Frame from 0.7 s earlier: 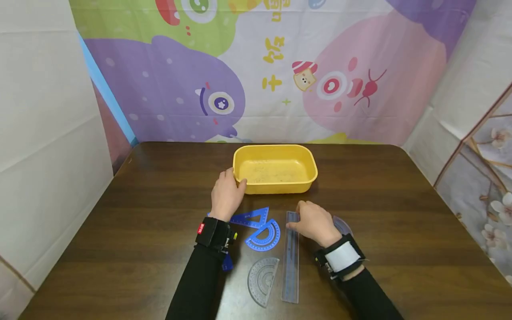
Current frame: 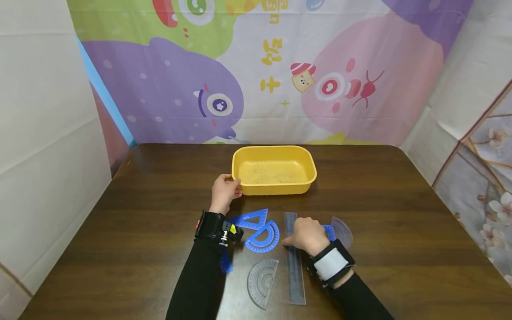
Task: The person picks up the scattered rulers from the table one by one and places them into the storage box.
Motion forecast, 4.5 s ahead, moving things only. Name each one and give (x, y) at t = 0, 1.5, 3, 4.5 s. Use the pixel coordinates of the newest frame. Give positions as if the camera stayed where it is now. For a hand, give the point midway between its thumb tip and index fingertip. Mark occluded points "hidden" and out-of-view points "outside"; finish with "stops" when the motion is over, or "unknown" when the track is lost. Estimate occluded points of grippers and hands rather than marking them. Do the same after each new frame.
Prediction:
clear straight ruler: (295, 258) (303, 250) (299, 229) (294, 189)
right hand: (286, 237) (295, 227) (297, 211) (295, 173)

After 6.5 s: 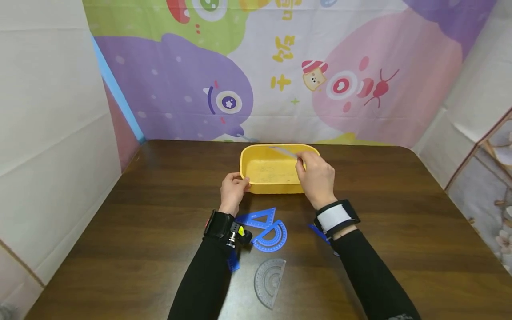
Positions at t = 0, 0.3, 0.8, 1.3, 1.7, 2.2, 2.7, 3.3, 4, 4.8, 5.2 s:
clear straight ruler: (294, 156) (285, 162) (287, 166) (283, 173) (281, 177) stops
right hand: (294, 157) (286, 163) (286, 165) (281, 172) (281, 174) (281, 177) (281, 177) (281, 180) (281, 179) (299, 187) (308, 201)

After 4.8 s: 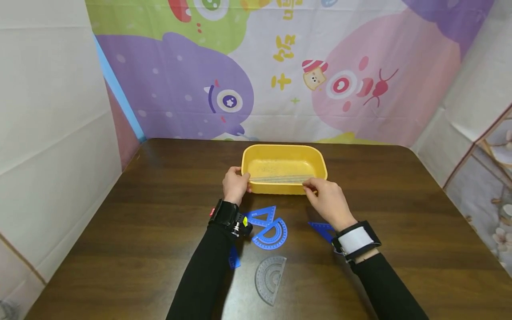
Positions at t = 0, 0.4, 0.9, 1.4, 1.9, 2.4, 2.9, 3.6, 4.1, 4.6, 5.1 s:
clear plastic protractor: (354, 231) (354, 231) (354, 231) (354, 231) (354, 231) (349, 232) (345, 232) (342, 230) (338, 219) (332, 201) (324, 193)
right hand: (299, 185) (308, 199) (309, 217) (315, 219) (315, 227) (315, 226) (334, 226) (336, 234) (335, 222) (329, 203) (319, 194)

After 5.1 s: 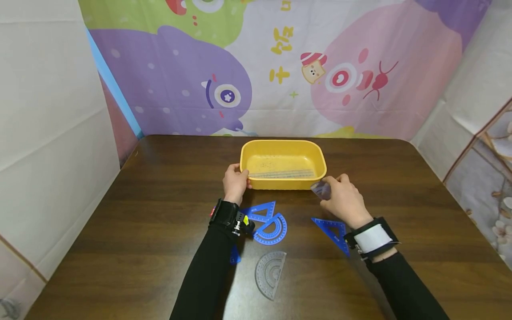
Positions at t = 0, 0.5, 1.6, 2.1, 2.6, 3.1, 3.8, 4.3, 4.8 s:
clear plastic protractor: (322, 189) (313, 182) (292, 172) (287, 173) (287, 175) (287, 175) (288, 174) stops
right hand: (318, 189) (311, 183) (292, 176) (287, 175) (284, 174) (284, 174) (284, 175) (285, 175) (289, 174)

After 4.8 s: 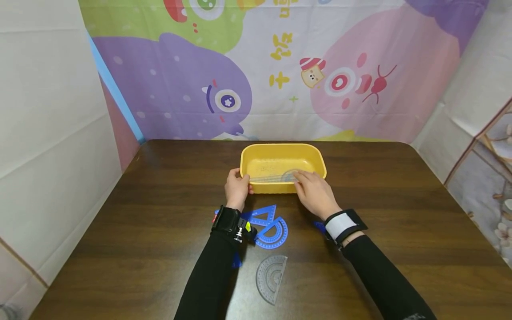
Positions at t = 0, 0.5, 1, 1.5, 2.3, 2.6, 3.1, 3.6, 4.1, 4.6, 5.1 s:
right hand: (290, 177) (299, 184) (310, 191) (316, 204) (318, 224) (320, 228) (322, 229) stops

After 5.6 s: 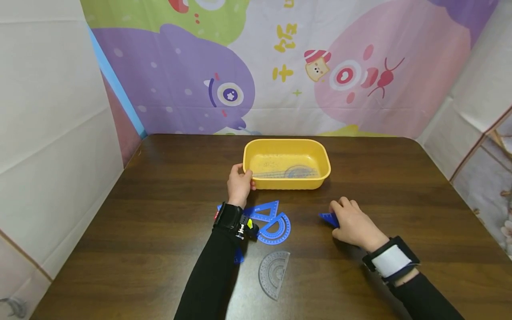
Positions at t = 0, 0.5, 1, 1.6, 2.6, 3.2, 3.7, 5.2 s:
blue triangular set square: (331, 220) (328, 210) (321, 196) (310, 178) (297, 163) (290, 165) (289, 167) (295, 175)
right hand: (326, 219) (322, 209) (316, 195) (308, 178) (296, 165) (290, 164) (286, 165) (301, 161)

